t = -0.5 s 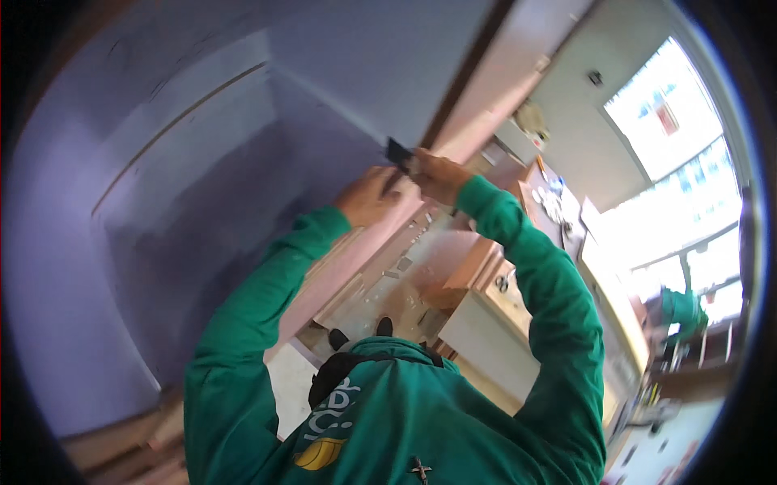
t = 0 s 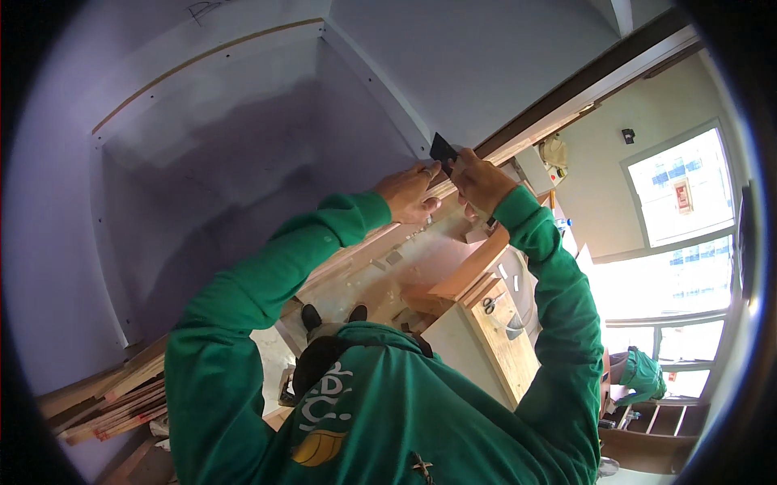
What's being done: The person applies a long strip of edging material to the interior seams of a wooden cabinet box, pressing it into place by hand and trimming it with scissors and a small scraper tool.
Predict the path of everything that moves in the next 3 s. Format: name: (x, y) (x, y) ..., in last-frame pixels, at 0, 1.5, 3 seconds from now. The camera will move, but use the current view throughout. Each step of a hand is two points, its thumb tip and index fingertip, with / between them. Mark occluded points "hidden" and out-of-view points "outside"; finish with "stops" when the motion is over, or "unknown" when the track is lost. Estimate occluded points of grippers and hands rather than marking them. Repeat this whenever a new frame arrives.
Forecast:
small black scraper: (443, 150) (437, 139) (424, 121)
left hand: (435, 203)/(434, 163) (434, 193)/(431, 151) (439, 169)/(420, 137)
right hand: (463, 179)/(457, 163) (450, 163)/(448, 154) (433, 151)/(437, 136)

